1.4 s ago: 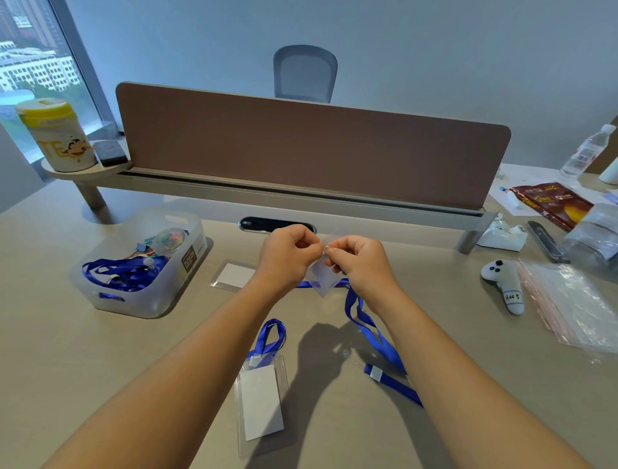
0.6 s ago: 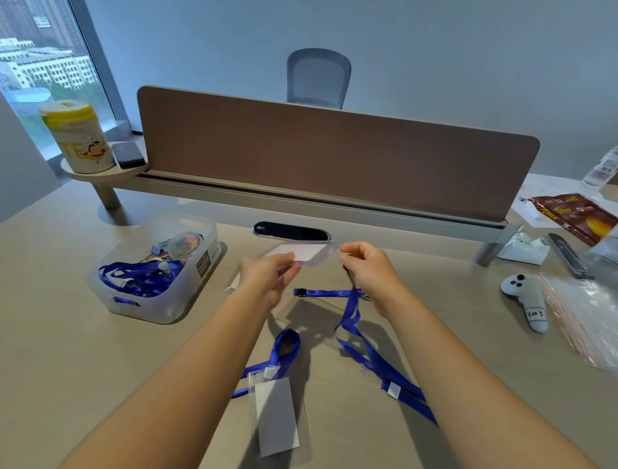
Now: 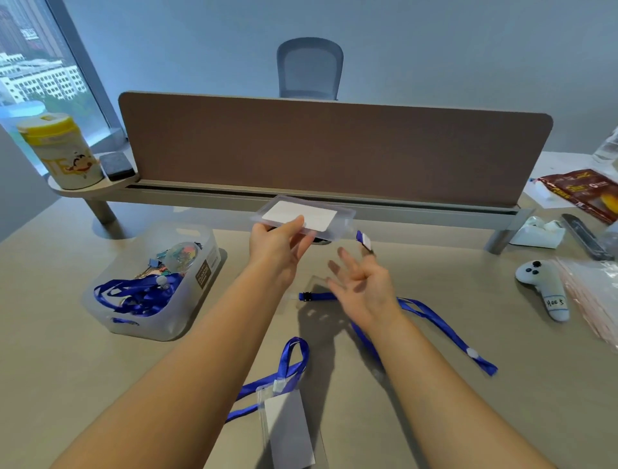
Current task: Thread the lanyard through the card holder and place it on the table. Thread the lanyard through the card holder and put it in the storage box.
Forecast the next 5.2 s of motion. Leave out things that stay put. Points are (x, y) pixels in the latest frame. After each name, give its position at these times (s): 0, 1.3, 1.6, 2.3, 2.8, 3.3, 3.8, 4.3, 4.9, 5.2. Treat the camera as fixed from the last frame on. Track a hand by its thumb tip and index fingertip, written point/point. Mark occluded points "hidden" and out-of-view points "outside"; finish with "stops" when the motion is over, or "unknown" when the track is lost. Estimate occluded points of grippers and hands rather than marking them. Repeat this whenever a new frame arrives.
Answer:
clear card holder with white card: (301, 217) (282, 202) (262, 214) (244, 285) stops
blue lanyard with white clasp: (413, 308) (405, 264) (402, 274) stops
clear card holder with white card: (289, 430) (289, 430) (289, 430) (289, 430) (295, 389) (269, 326) (253, 331) (267, 311) (281, 313) (283, 316)
blue lanyard with black buckle: (285, 369) (285, 369) (285, 369) (284, 367) (263, 392) (264, 389) (264, 392) (297, 401) (298, 395) (297, 384)
left hand: (304, 217)/(295, 214) (277, 247)/(276, 244) (271, 261)/(270, 259) (282, 372)/(273, 343) (283, 363)/(277, 358) (294, 293)/(299, 293) (282, 284)/(274, 291) (269, 276)/(266, 262) (284, 300)/(290, 276) (278, 284)/(279, 280)
right hand: (345, 277)/(356, 246) (359, 246)/(360, 251) (343, 266)/(335, 265) (314, 330)/(316, 320) (323, 345)/(324, 333) (295, 305)/(289, 290) (284, 314)/(293, 301) (286, 293)/(285, 298) (299, 289)/(290, 295) (289, 285)/(298, 281)

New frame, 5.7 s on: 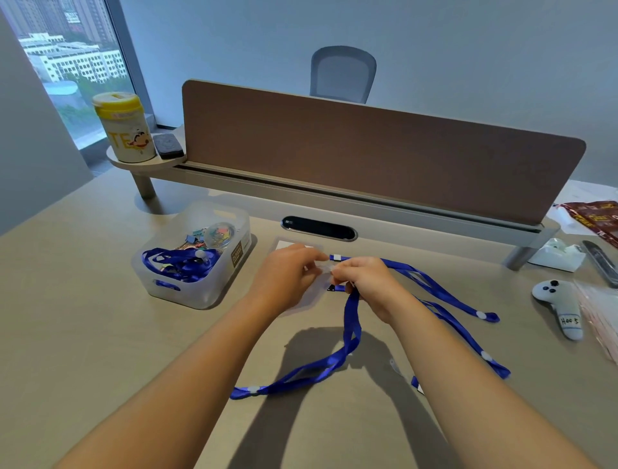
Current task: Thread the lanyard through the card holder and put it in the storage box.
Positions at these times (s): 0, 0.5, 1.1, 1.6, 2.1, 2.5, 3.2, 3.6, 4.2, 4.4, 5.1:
clear card holder with white card: (311, 291) (315, 301) (309, 294) (323, 263) (312, 242) (285, 282) (268, 324) (206, 276) (98, 219) (102, 218) (315, 268)
blue lanyard with black buckle: (328, 362) (324, 361) (322, 357) (328, 352) (330, 356) (306, 339) (300, 339) (285, 288) (198, 248) (192, 264) (187, 260)
left hand: (323, 259)/(327, 243) (328, 260)/(325, 254) (322, 250)/(324, 254) (314, 255)/(318, 256) (301, 231)/(303, 225) (277, 274)/(281, 269) (257, 311)/(260, 305) (197, 253)/(204, 252) (97, 202)/(106, 200) (104, 203)/(113, 200) (308, 259)/(315, 258)
right hand: (333, 274)/(330, 280) (328, 269)/(327, 278) (329, 258)/(321, 265) (336, 244)/(334, 252) (340, 240)/(332, 249) (331, 302)/(326, 279) (321, 338)/(328, 347) (266, 255)/(268, 261) (183, 219)/(183, 224) (177, 235)/(183, 238) (366, 280)/(371, 274)

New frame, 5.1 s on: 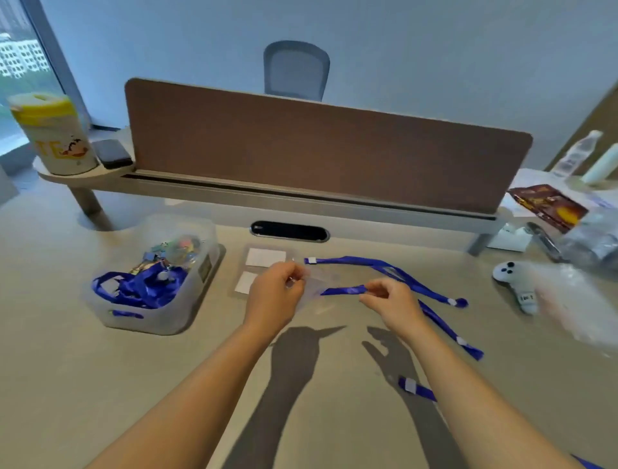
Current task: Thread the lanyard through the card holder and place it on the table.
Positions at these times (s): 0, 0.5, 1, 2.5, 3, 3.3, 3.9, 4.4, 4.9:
clear card holder with white card: (309, 286) (391, 343) (382, 336) (385, 300) (385, 338) (388, 312) (391, 321) (379, 290) (318, 286)
blue lanyard with white clasp: (420, 390) (586, 466) outside (487, 418) (483, 415) (478, 409) (490, 405) (452, 383) (396, 372)
left hand: (298, 276)/(306, 274) (377, 333)/(382, 328) (369, 322)/(378, 322) (373, 307)/(393, 285) (393, 310)/(397, 285) (389, 294)/(392, 296) (379, 288)/(383, 297) (354, 285)/(349, 322) (329, 305)/(307, 292)
right hand: (359, 292)/(362, 283) (420, 388)/(416, 372) (415, 355)/(414, 346) (408, 289)/(407, 306) (402, 296)/(400, 306) (396, 301)/(384, 302) (388, 293)/(382, 303) (388, 282)/(382, 287) (385, 307)/(376, 302)

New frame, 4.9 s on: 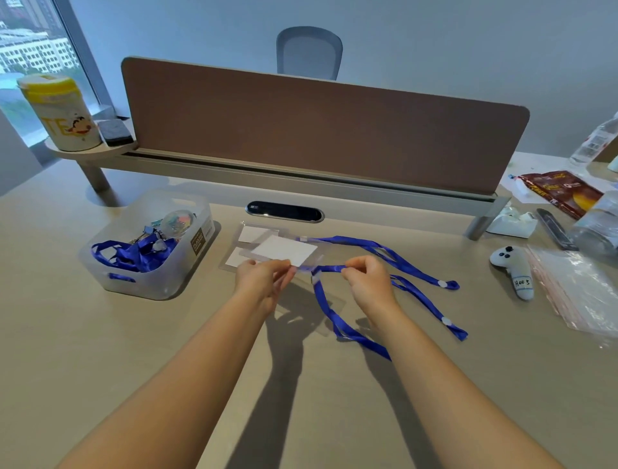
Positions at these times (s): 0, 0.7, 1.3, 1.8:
clear card holder with white card: (284, 250) (247, 268) (336, 260) (222, 311)
blue lanyard with white clasp: (340, 325) (390, 300) (525, 264) (378, 329)
left hand: (292, 267)/(276, 257) (255, 282)/(216, 259) (346, 282)/(307, 255) (230, 324)/(196, 308)
right hand: (345, 270)/(337, 266) (334, 287)/(356, 259) (520, 262)/(522, 251) (353, 324)/(351, 326)

